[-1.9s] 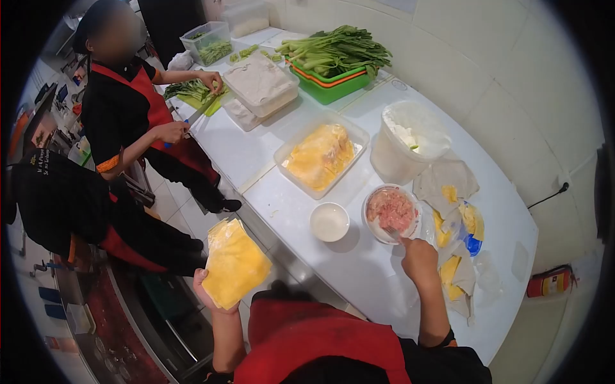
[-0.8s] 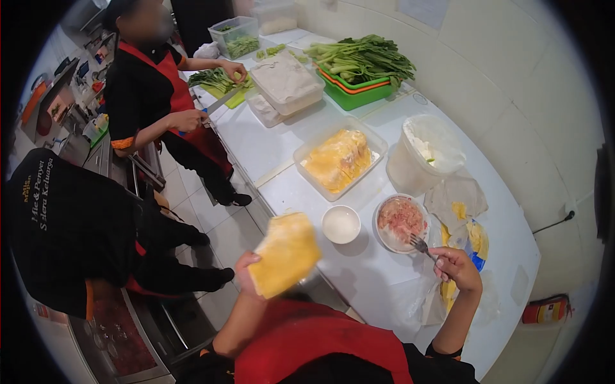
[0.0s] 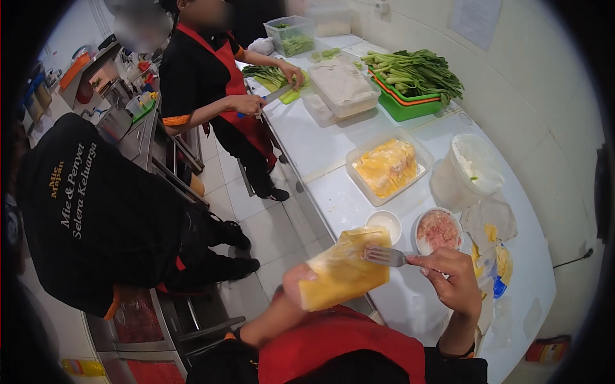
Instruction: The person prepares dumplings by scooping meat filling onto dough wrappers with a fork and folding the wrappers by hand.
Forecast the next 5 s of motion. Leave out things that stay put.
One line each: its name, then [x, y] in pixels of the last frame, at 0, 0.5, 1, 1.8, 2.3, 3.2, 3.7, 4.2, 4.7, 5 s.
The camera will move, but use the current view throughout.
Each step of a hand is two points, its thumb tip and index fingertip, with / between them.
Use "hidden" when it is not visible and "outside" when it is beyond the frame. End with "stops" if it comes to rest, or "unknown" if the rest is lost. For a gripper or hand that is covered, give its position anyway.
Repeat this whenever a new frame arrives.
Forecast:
metal fork: [402, 259] [438, 239] [384, 231] [330, 251] [378, 151] [382, 156] [389, 156] [393, 148] [389, 156] [414, 168]
stack of yellow dough wrappers: [346, 269] [340, 265] [324, 259] [309, 265] [283, 261] [288, 261] [288, 258] stops
yellow wrapper with meat filling: [348, 267] [342, 263] [326, 257] [312, 262] [365, 168] [379, 169] stops
left hand: [299, 271]/[340, 254] [298, 265]/[342, 243] [297, 268]/[327, 235] [293, 263]/[318, 247] [259, 264]/[283, 233] [262, 263]/[280, 234] [263, 259]/[279, 233] unknown
right hand: [430, 271]/[412, 257] [434, 246]/[432, 229] [357, 241]/[362, 240] [321, 262]/[331, 252] [375, 171]/[383, 171] [387, 172]/[394, 171] [392, 171]/[397, 168] [387, 167]/[389, 163] [389, 176]/[390, 161] [419, 183]/[417, 172]

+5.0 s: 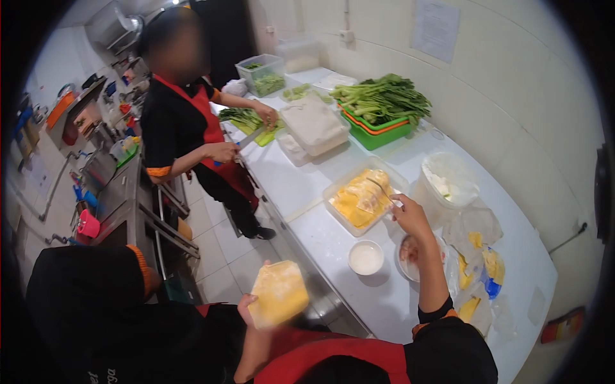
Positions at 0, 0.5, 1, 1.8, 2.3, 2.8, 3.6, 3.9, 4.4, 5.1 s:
metal fork: [387, 196] [427, 268] [427, 268] [426, 277] [426, 276] [366, 283] [345, 249] [336, 284] [330, 277] [428, 270]
stack of yellow dough wrappers: [279, 294] [307, 292] [308, 292] [307, 291] [321, 287] [310, 296] [295, 299] [294, 298] [294, 296] [374, 279]
yellow wrapper with meat filling: hidden hidden hidden hidden hidden [311, 294] [297, 296] [296, 295] [296, 293] [376, 277]
left hand: [253, 296]/[267, 265] [282, 289]/[302, 260] [283, 290]/[302, 262] [283, 289]/[301, 261] [289, 284]/[320, 271] [264, 299]/[295, 282] [269, 304]/[298, 261] [276, 304]/[295, 259] [273, 296]/[297, 261] [370, 286]/[376, 260]
right hand: [393, 210]/[391, 200] [433, 288]/[430, 275] [432, 287]/[431, 275] [439, 295]/[430, 286] [442, 289]/[430, 281] [394, 288]/[376, 281] [331, 275]/[333, 274] [318, 286]/[323, 283] [311, 291]/[320, 272] [431, 278]/[430, 273]

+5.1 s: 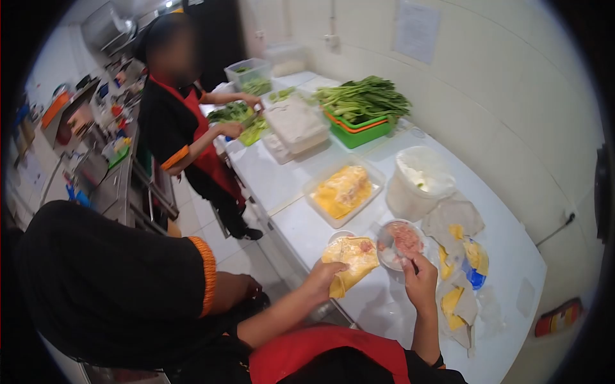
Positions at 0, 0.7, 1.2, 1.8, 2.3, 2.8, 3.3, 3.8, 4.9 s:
metal fork: [402, 253] hidden hidden [412, 263] [408, 254] [407, 254] [408, 255] [406, 262] [363, 219]
stack of yellow dough wrappers: [350, 263] [390, 261] [372, 257] [323, 259] [306, 264] [305, 266] [304, 269] [298, 263] [316, 206]
yellow wrapper with meat filling: [352, 261] [392, 260] [443, 258] hidden hidden hidden hidden hidden hidden
left hand: [346, 269]/[352, 245] [385, 260]/[393, 242] [359, 249]/[375, 225] [300, 249]/[331, 233] [285, 257]/[311, 241] [284, 262]/[310, 246] [280, 262]/[309, 250] [275, 256]/[299, 247] [297, 194]/[330, 198]
right hand: [405, 260]/[404, 257] [415, 265]/[412, 268] [461, 255]/[457, 256] [424, 278]/[420, 269] [418, 270]/[415, 261] [416, 271]/[414, 261] [414, 271]/[412, 263] [406, 276]/[404, 270] [382, 230]/[372, 218]

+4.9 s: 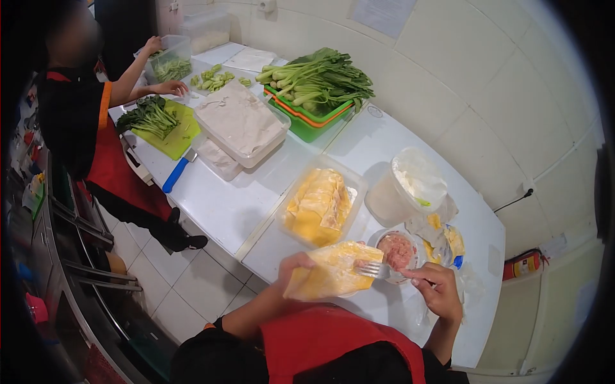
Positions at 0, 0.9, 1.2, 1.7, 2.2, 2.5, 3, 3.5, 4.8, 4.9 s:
metal fork: [392, 273] [409, 278] [403, 282] [408, 281] [413, 273] [399, 229] [423, 234] [387, 235] [370, 235] [371, 236]
stack of yellow dough wrappers: [332, 271] [335, 253] [339, 252] [346, 252] [341, 255] [344, 257] [333, 253] [334, 256] [333, 249] [334, 250]
yellow wrapper with meat filling: [334, 269] [337, 251] [341, 251] [348, 251] [343, 254] [346, 256] [334, 251] [337, 253] [337, 242] [338, 243]
left hand: [300, 260]/[345, 254] [318, 237]/[341, 230] unknown
right hand: [416, 281]/[406, 272] [417, 292]/[415, 285] [412, 297]/[407, 290] [419, 291]/[412, 283] [429, 282]/[423, 274] [385, 253]/[381, 251] [401, 249]/[393, 251] [372, 246]/[368, 245] [358, 248]/[364, 244] [360, 248]/[364, 248]

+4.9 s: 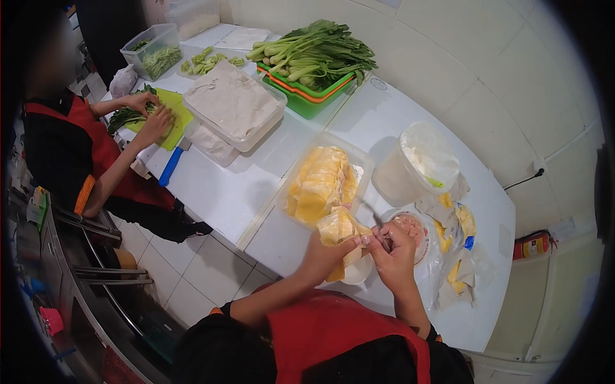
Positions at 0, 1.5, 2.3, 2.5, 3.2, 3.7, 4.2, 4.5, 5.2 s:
metal fork: [380, 224] [361, 249] [296, 291] [310, 279] [361, 147] [334, 164] [320, 182] [352, 177] [370, 200]
stack of yellow dough wrappers: [339, 240] [340, 245] [320, 236] [323, 234] [340, 251] [232, 214] [238, 214] [255, 215] [334, 258]
yellow wrapper with meat filling: [343, 232] [346, 236] [322, 232] [325, 229] [330, 193] [320, 185] [319, 192] [323, 190] [323, 190]
left hand: [358, 240]/[351, 215] [316, 217]/[350, 214] [292, 220]/[321, 214] [304, 226]/[328, 225] [321, 258]/[347, 244] [181, 237]/[216, 192] [200, 226]/[222, 198] [216, 235]/[245, 196] [289, 255]/[333, 245]
right hand: [367, 237]/[371, 236] [363, 249]/[373, 240] [331, 282]/[313, 263] [322, 281]/[318, 269] [344, 178]/[352, 176] [355, 183]/[364, 172] [327, 200]/[338, 198] [347, 203]/[348, 199] [366, 228]/[369, 232]

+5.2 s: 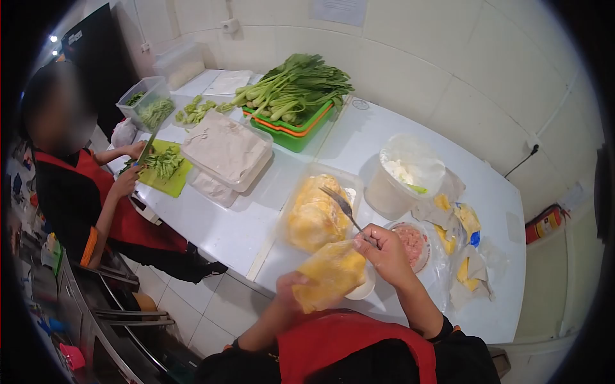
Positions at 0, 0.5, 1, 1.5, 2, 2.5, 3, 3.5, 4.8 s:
metal fork: [352, 218] [426, 253] [412, 269] [411, 268] [415, 272] [408, 276] [392, 270] [396, 232] [372, 239]
stack of yellow dough wrappers: [330, 276] [319, 267] [330, 262] [324, 260] [324, 261] [335, 266] [336, 278] [342, 270] [330, 271]
left hand: [288, 277]/[328, 264] [282, 267]/[312, 250] [299, 258]/[327, 246] [293, 258]/[320, 246] [295, 257]/[322, 246] [301, 261]/[337, 249] [297, 268]/[338, 259] [319, 264]/[354, 238] [314, 275]/[346, 233]
right hand: [352, 243]/[356, 247] [430, 257]/[427, 258] [418, 285]/[415, 278] [418, 282]/[416, 275] [426, 285]/[422, 279] [421, 283]/[412, 278] [417, 271]/[409, 266] [385, 261]/[380, 257] [359, 264]/[365, 251]

